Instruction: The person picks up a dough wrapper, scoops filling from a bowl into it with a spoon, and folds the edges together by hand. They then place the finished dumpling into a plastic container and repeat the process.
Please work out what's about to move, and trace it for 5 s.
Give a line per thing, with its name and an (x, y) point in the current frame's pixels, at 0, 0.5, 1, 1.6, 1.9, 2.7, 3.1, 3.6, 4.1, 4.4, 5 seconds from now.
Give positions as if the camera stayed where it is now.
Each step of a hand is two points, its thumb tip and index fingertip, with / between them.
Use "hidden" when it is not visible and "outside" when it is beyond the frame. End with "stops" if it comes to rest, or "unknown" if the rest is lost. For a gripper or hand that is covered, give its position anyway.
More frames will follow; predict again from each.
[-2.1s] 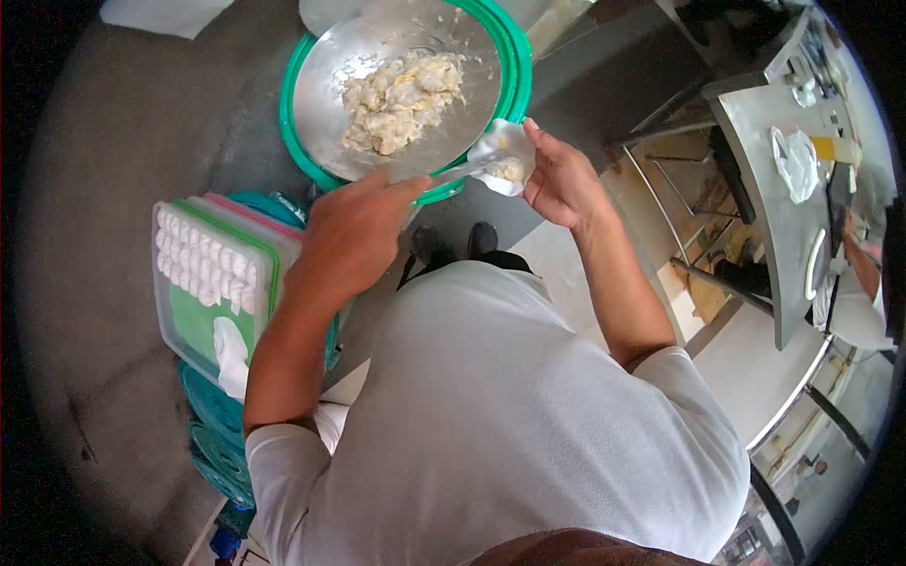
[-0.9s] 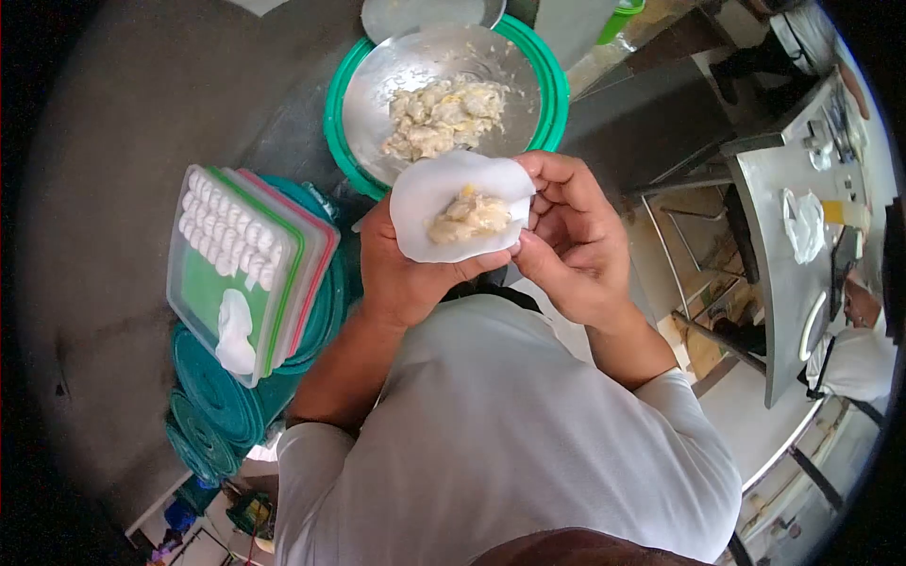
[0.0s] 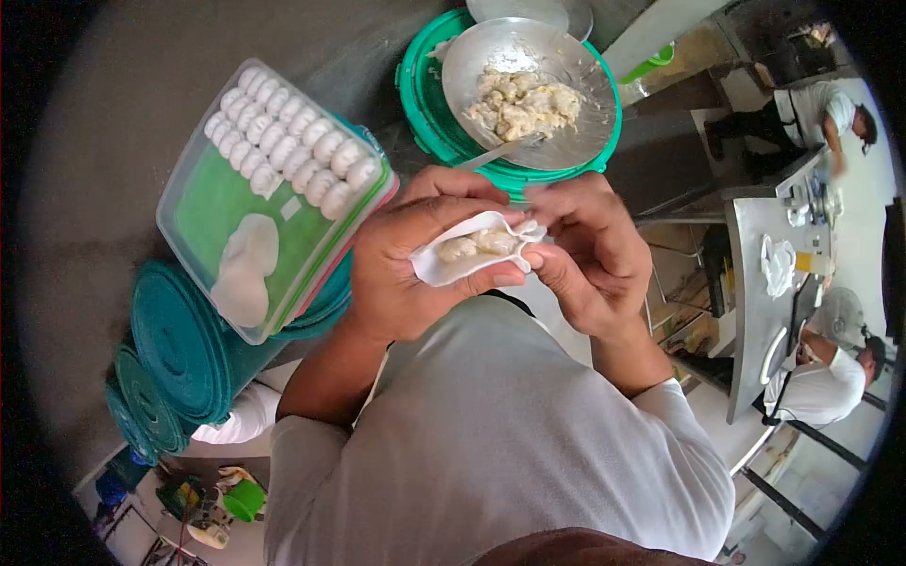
white dumpling wrapper: (474, 248) (319, 320) (305, 352) (434, 350) (569, 303) (671, 300) (591, 344) (545, 377) (481, 258) (436, 254) (243, 233)
left hand: (512, 270)/(501, 203) (377, 336)/(348, 287) (351, 383)/(320, 327) (446, 337)/(434, 311) (547, 299)/(543, 264) (607, 258)/(593, 224) (546, 285)/(535, 258) (513, 310)/(512, 274) (463, 243)/(471, 187) (447, 252)/(436, 195) (262, 219)/(245, 197)
right hand: (532, 241)/(532, 213) (377, 323)/(361, 303) (356, 351)/(342, 338) (464, 327)/(472, 312) (557, 283)/(575, 262) (621, 273)/(633, 251) (569, 303)/(582, 275) (542, 340)/(538, 314) (515, 224)/(507, 216) (454, 213)/(472, 226) (344, 211)/(351, 201)

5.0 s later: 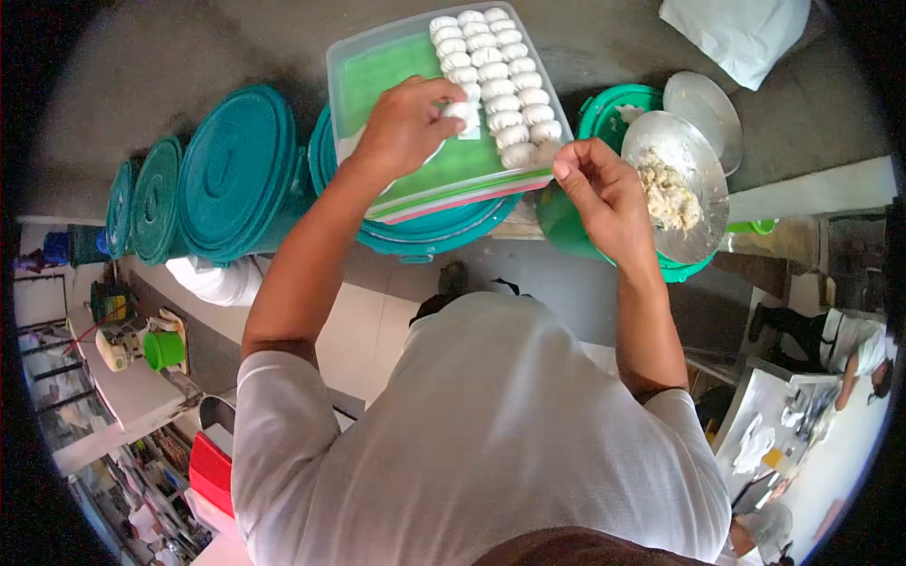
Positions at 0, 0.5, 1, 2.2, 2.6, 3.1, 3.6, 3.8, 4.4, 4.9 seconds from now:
white dumpling wrapper: (410, 138) (410, 138) (410, 138) (376, 84) (425, 91) (396, 124) (390, 136) (388, 135) (410, 123) (560, 117)
white dumpling wrapper: (350, 150) (350, 150) (350, 150) (364, 107) (415, 122) (383, 147) (372, 157) (371, 155) (369, 143) (377, 136)
left hand: (457, 120)/(457, 93) (475, 118)/(467, 85) (426, 89)/(399, 59) (342, 121)/(353, 95) (368, 109)/(384, 73) (385, 131)/(391, 95) (378, 149)/(390, 119) (374, 146)/(386, 118) (367, 136)/(386, 102) (365, 124)/(383, 96)
right hand: (557, 165)/(560, 164) (567, 172)/(568, 176) (526, 131)/(529, 123) (405, 57)/(408, 43) (442, 76)/(423, 72) (400, 123)/(421, 108) (394, 136)/(414, 123) (397, 131)/(413, 117) (408, 115)/(413, 105) (607, 110)/(577, 83)

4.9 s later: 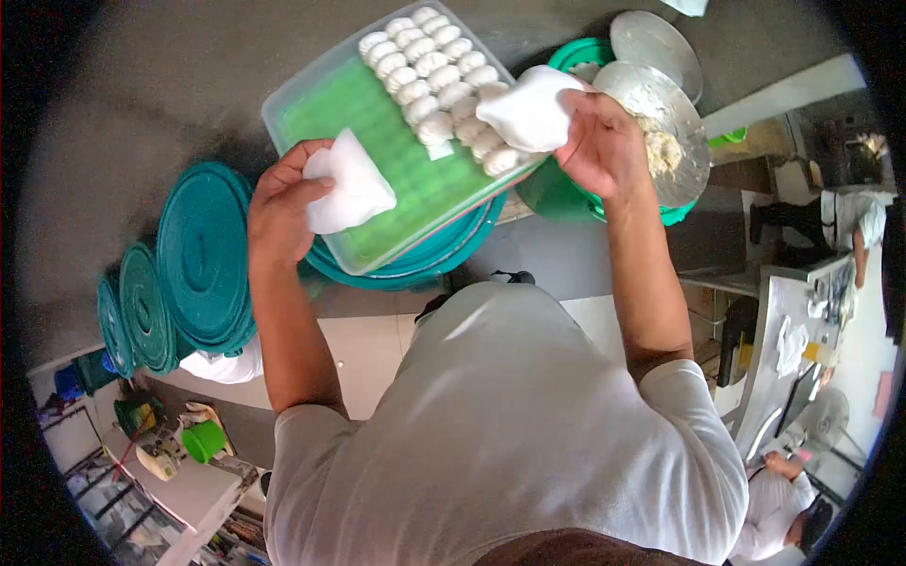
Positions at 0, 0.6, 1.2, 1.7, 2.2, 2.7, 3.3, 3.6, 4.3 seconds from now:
metal spoon: (620, 167) (620, 167) (586, 162) (593, 179) (615, 209) (628, 228) (581, 160) (599, 172) (608, 172)
white dumpling wrapper: (531, 109) (667, 222) (679, 240) (670, 230) (670, 224) (675, 229) (674, 238) (672, 233) (673, 228)
left hand: (331, 181)/(338, 144) (697, 222)/(700, 203) (634, 171)/(640, 161) (623, 176)/(629, 172) (658, 209)/(664, 200) (665, 231)/(670, 223) (634, 165)/(635, 159) (640, 179)/(645, 171) (647, 177)/(650, 172)
right hand: (583, 94)/(543, 72) (714, 219)/(667, 188) (710, 230)/(692, 224) (702, 216)/(683, 212) (700, 213)/(688, 206) (707, 220)/(691, 211) (705, 225)/(690, 218) (703, 223)/(686, 217) (703, 218)/(684, 212)

